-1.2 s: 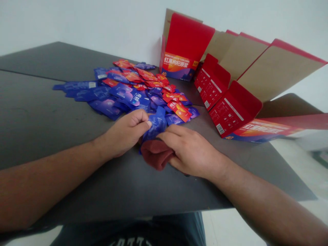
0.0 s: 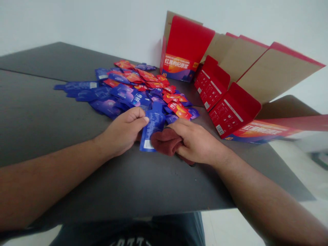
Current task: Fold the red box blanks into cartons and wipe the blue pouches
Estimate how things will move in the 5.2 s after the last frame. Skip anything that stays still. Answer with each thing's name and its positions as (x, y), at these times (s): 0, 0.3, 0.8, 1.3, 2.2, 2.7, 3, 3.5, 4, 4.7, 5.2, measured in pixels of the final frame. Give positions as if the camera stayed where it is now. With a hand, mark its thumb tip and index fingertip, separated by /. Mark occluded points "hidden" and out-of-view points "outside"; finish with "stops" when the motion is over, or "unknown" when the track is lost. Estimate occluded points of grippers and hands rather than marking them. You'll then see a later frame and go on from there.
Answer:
reddish-brown cloth: (166, 142) (166, 143) (161, 152) (166, 137) (176, 124) (173, 126) (174, 125) (166, 140) (165, 139) (159, 148) (158, 160)
blue pouch: (153, 127) (153, 127) (153, 127) (153, 132) (154, 142) (154, 144) (154, 143) (150, 146) (150, 137) (154, 126) (152, 129)
right hand: (174, 145)/(166, 139) (174, 146)/(166, 141) (172, 147)/(163, 142) (173, 142)/(166, 135) (180, 132)/(175, 125) (179, 131)/(173, 124) (179, 132)/(172, 125) (176, 140)/(171, 135) (171, 146)/(164, 140) (166, 152)/(157, 145) (170, 151)/(162, 147)

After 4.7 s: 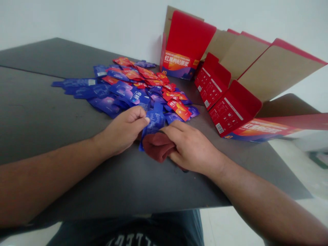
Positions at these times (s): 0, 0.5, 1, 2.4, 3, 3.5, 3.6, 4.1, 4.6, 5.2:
reddish-brown cloth: (158, 146) (158, 158) (165, 137) (169, 130) (162, 140) (161, 142) (173, 125) (167, 132) (169, 131) (162, 140)
blue pouch: (153, 124) (151, 127) (151, 126) (150, 144) (147, 142) (147, 149) (153, 141) (150, 145) (152, 145) (147, 139)
left hand: (149, 121)/(143, 124) (150, 119)/(141, 121) (149, 119)/(140, 121) (153, 128)/(146, 131) (151, 125)/(146, 128) (152, 128)/(146, 131) (153, 128)/(146, 131) (154, 129)/(147, 132) (153, 128)/(147, 131) (150, 124)/(145, 128)
right hand: (166, 150)/(156, 143) (170, 149)/(161, 145) (172, 144)/(164, 138) (177, 133)/(171, 127) (169, 144)/(163, 139) (173, 143)/(162, 136) (177, 134)/(168, 126) (177, 134)/(170, 128) (176, 138)/(169, 132) (168, 147)/(161, 141)

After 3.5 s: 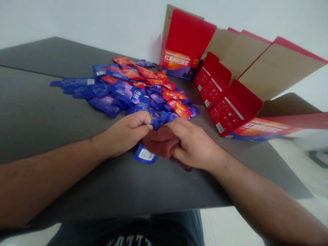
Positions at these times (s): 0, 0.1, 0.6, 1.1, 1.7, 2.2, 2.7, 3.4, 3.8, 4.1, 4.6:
reddish-brown cloth: (161, 142) (173, 125) (167, 132) (169, 131) (162, 140) (156, 162) (164, 143) (147, 166) (155, 154) (158, 148) hidden
blue pouch: (147, 148) (153, 141) (149, 145) (152, 144) (147, 139) (151, 132) (150, 130) (155, 126) (155, 125) (154, 129) (152, 145)
left hand: (152, 127)/(146, 130) (153, 127)/(146, 130) (154, 128)/(147, 132) (153, 127)/(147, 131) (150, 124)/(144, 127) (151, 123)/(144, 125) (151, 122)/(143, 123) (150, 121)/(144, 127) (150, 123)/(144, 127) (151, 126)/(146, 129) (153, 131)/(146, 134)
right hand: (173, 143)/(162, 135) (177, 133)/(168, 126) (177, 134)/(170, 128) (176, 138)/(169, 132) (168, 146)/(161, 141) (167, 152)/(159, 148) (172, 148)/(165, 143) (162, 154)/(154, 147) (166, 150)/(158, 143) (172, 145)/(163, 138) unknown

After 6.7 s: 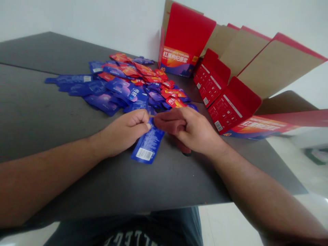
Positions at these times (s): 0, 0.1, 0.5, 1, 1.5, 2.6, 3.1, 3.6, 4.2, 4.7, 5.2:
reddish-brown cloth: hidden (178, 117) (193, 123) (184, 131) (181, 131) (176, 120) (172, 124) (158, 148) (160, 144) (164, 138) (165, 149)
blue pouch: (149, 141) (150, 137) (140, 134) (153, 140) (157, 139) (154, 142) (153, 137) (155, 126) (152, 121) stops
left hand: (150, 126)/(144, 129) (150, 125)/(142, 127) (156, 121)/(151, 127) (160, 123)/(159, 130) (156, 129)/(149, 134) (152, 132)/(143, 134) (151, 128)/(144, 131) (154, 125)/(146, 125) (151, 118)/(143, 120) (152, 118)/(143, 119) (149, 117)/(142, 118)

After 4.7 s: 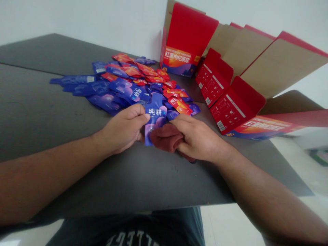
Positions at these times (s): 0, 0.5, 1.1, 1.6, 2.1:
reddish-brown cloth: (167, 138) (167, 149) (162, 149) (166, 134) (166, 134)
blue pouch: (155, 120) (154, 121) (154, 120) (155, 124) (155, 127)
right hand: (176, 140)/(170, 137) (176, 144)/(170, 143) (174, 142)/(166, 138) (173, 139)/(165, 133) (177, 136)/(171, 131)

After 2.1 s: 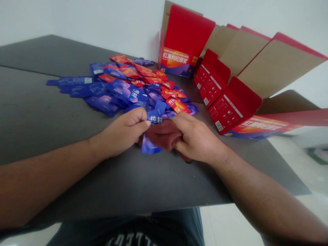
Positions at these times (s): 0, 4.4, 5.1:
reddish-brown cloth: (165, 135) (178, 124) (175, 121)
blue pouch: (153, 128) (38, 45) (31, 51)
blue pouch: hidden (79, 83) (60, 82)
left hand: (151, 125)/(146, 128) (66, 69)/(69, 65) (57, 74)/(63, 77)
right hand: (175, 137)/(169, 132) (178, 123)/(173, 116) (177, 123)/(173, 118)

